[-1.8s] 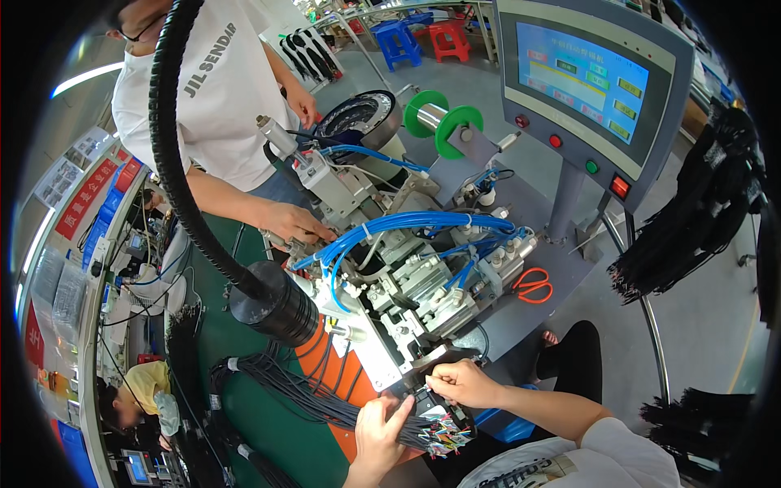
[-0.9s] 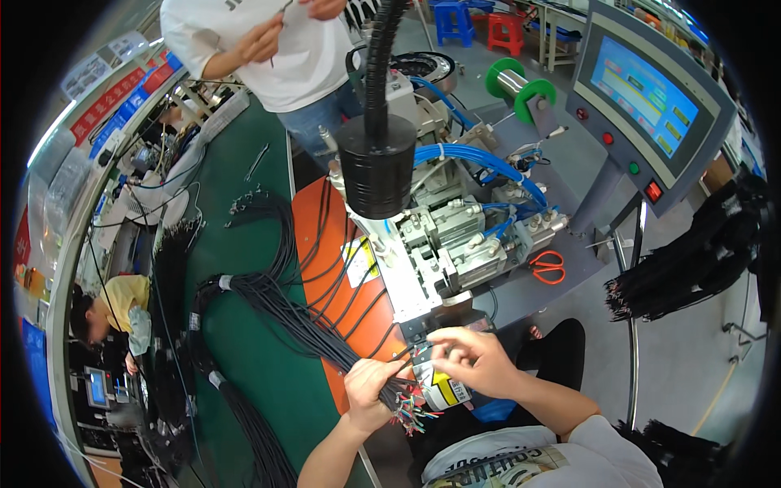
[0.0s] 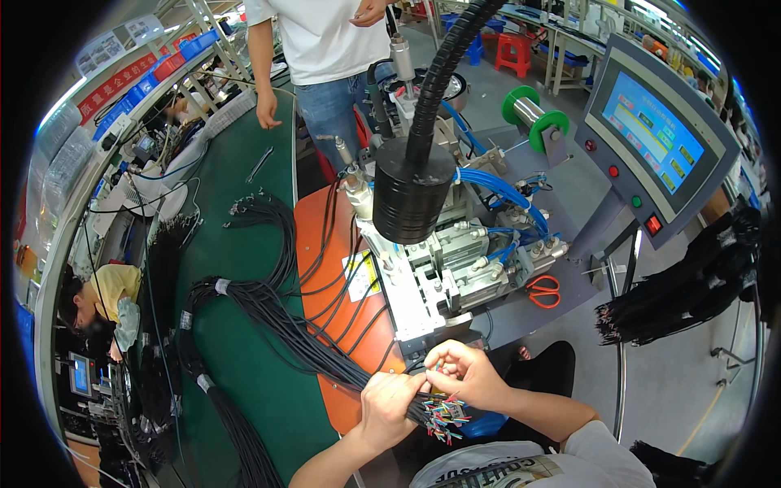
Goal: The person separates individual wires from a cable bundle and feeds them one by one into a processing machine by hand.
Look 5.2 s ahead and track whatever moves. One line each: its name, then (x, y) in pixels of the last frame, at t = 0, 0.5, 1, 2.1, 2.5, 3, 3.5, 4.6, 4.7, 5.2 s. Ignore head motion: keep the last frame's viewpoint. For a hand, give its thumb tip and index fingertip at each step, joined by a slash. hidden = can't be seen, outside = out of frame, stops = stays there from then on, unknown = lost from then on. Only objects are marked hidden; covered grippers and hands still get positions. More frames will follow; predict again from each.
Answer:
left hand: (430, 393)/(429, 378) (427, 385)/(421, 377) (423, 401)/(422, 383) (430, 391)/(419, 383) (427, 394)/(420, 375) (404, 381)/(398, 372) (420, 388)/(412, 373) (424, 390)/(421, 372) (424, 391)/(421, 371) (421, 394)/(414, 373)
right hand: (431, 378)/(425, 366) (441, 365)/(427, 362) (439, 379)/(426, 376) (434, 378)/(433, 373) (434, 375)/(432, 365) (431, 449)/(430, 431) (434, 374)/(424, 361) (436, 368)/(426, 364) (438, 366)/(424, 363) (431, 376)/(418, 371)

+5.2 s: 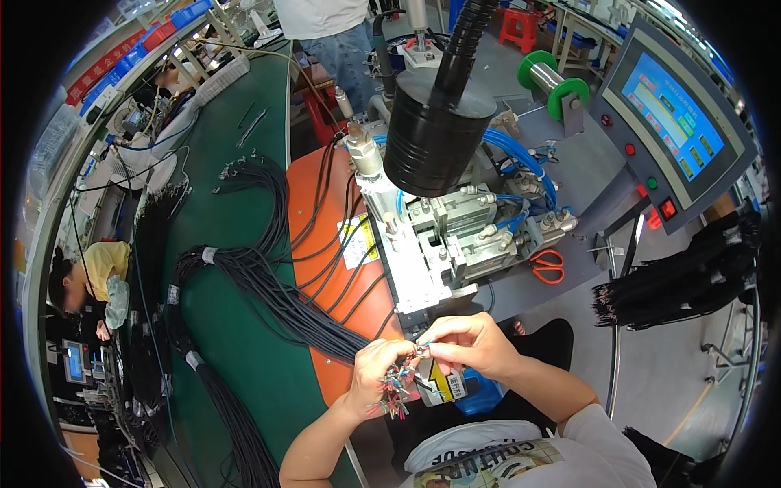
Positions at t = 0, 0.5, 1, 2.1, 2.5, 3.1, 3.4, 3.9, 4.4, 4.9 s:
left hand: (422, 370)/(415, 348) (426, 368)/(417, 358) (403, 361)/(393, 344) (414, 363)/(405, 351) (397, 353)/(381, 338) (426, 373)/(425, 342) (430, 375)/(430, 349) (436, 375)/(428, 355) (436, 373)/(426, 351) (433, 385)/(435, 359)
right hand: (434, 352)/(419, 345) (430, 347)/(429, 343) (404, 338)/(405, 335) (419, 344)/(419, 345) (426, 407)/(422, 399) (442, 345)/(436, 338) (451, 333)/(435, 338) (439, 362)/(431, 339) (445, 351)/(431, 340) (453, 354)/(442, 352)

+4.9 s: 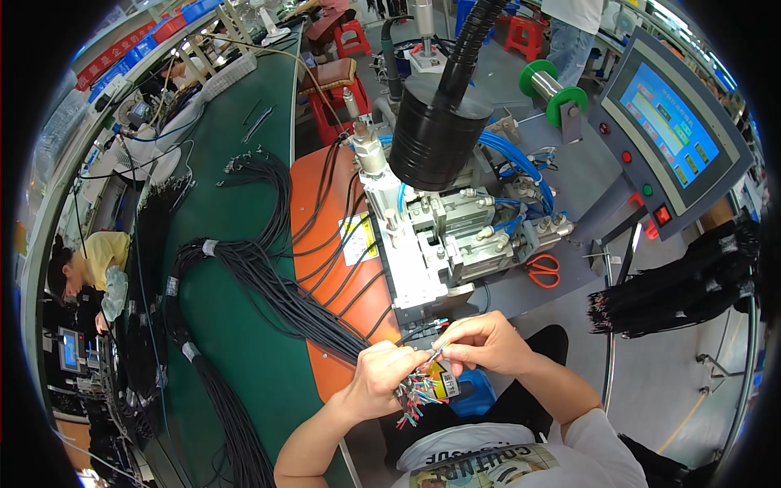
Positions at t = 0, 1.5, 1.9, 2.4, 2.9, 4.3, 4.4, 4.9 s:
left hand: (427, 382)/(430, 357) (412, 371)/(406, 347) (420, 370)/(406, 350) (418, 375)/(410, 349) (401, 353)/(386, 331) (397, 349)/(388, 330) (401, 353)/(389, 331) (415, 357)/(410, 341)
right hand: (448, 352)/(437, 350) (434, 340)/(424, 337) (428, 337)/(414, 336) (428, 343)/(419, 346) (417, 431)/(410, 425) (418, 414)/(416, 404) (418, 428)/(416, 415) (434, 339)/(421, 330)

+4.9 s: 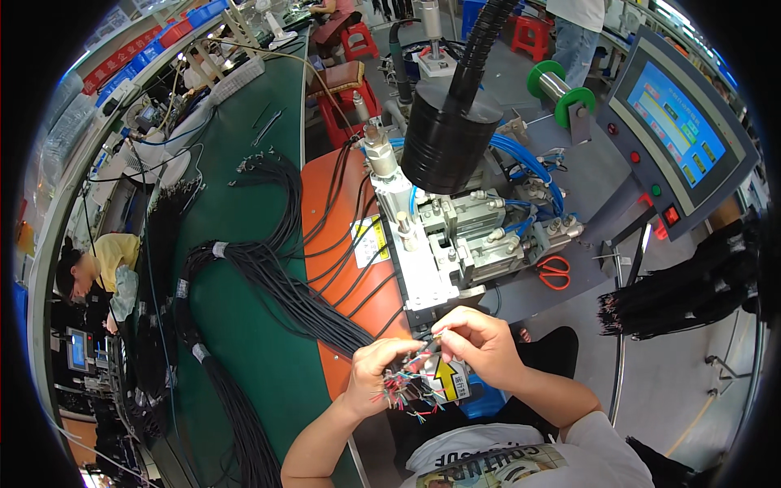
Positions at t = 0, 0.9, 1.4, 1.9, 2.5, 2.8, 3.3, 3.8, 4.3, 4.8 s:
black cable bundle with colored wire ends: (293, 301) (293, 304) (293, 303) (294, 305) (292, 301) (292, 303) (294, 305) (296, 302) (310, 303) (299, 304)
left hand: (424, 360)/(419, 345) (430, 377)/(426, 358) (430, 371)/(424, 361) (431, 373)/(423, 357) (423, 361)/(412, 343) (420, 358)/(412, 349) (432, 374)/(429, 352) (436, 371)/(429, 358) (417, 358)/(413, 361) (430, 382)/(430, 360)
right hand: (443, 343)/(430, 333) (442, 350)/(432, 352) (438, 351)/(431, 350) (435, 357)/(432, 348) (432, 435)/(423, 425) (444, 380)/(440, 350) (432, 349)/(434, 336) (445, 354)/(432, 342) (432, 350)/(418, 348) (447, 353)/(440, 349)

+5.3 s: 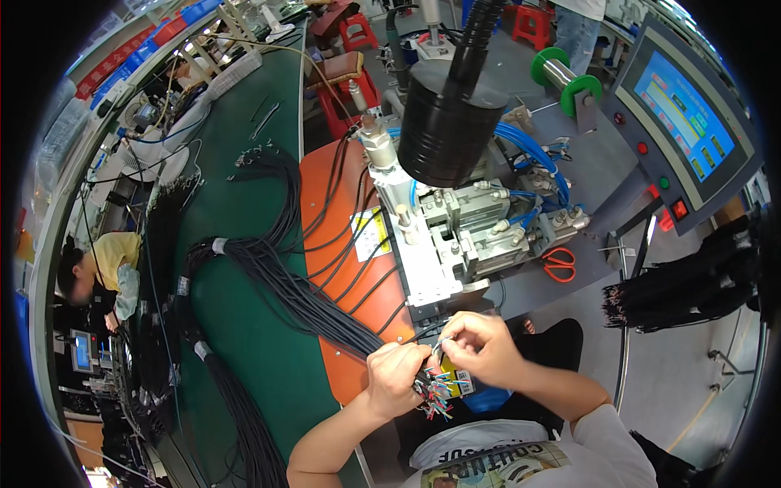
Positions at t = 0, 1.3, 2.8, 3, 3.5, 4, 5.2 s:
left hand: (441, 362)/(432, 358) (429, 370)/(437, 341) (426, 375)/(429, 358) (438, 364)/(429, 352) (426, 359)/(420, 336) (417, 352)/(411, 340) (429, 351)/(423, 347)
right hand: (445, 348)/(446, 346) (453, 342)/(444, 332) (443, 354)/(434, 349) (438, 351)/(440, 346) (449, 351)/(442, 339) (423, 430)/(415, 412) (443, 352)/(434, 330)

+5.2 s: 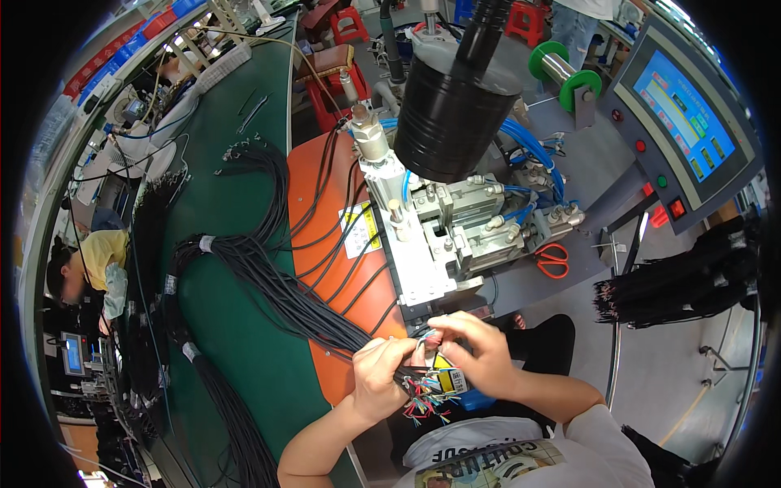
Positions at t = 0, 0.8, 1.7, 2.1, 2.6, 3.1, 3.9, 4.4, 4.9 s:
left hand: (423, 350)/(417, 347) (421, 362)/(421, 347) (417, 358)/(419, 346) (426, 358)/(424, 349) (404, 343)/(394, 324) (416, 348)/(414, 339) (418, 360)/(418, 354) (423, 351)/(410, 340) (429, 351)/(426, 339)
right hand: (438, 351)/(428, 328) (438, 349)/(427, 345) (438, 346)/(427, 340) (438, 342)/(436, 337) (431, 401)/(426, 392) (442, 353)/(434, 333) (430, 357)/(424, 326) (436, 425)/(427, 416) (439, 341)/(432, 334)

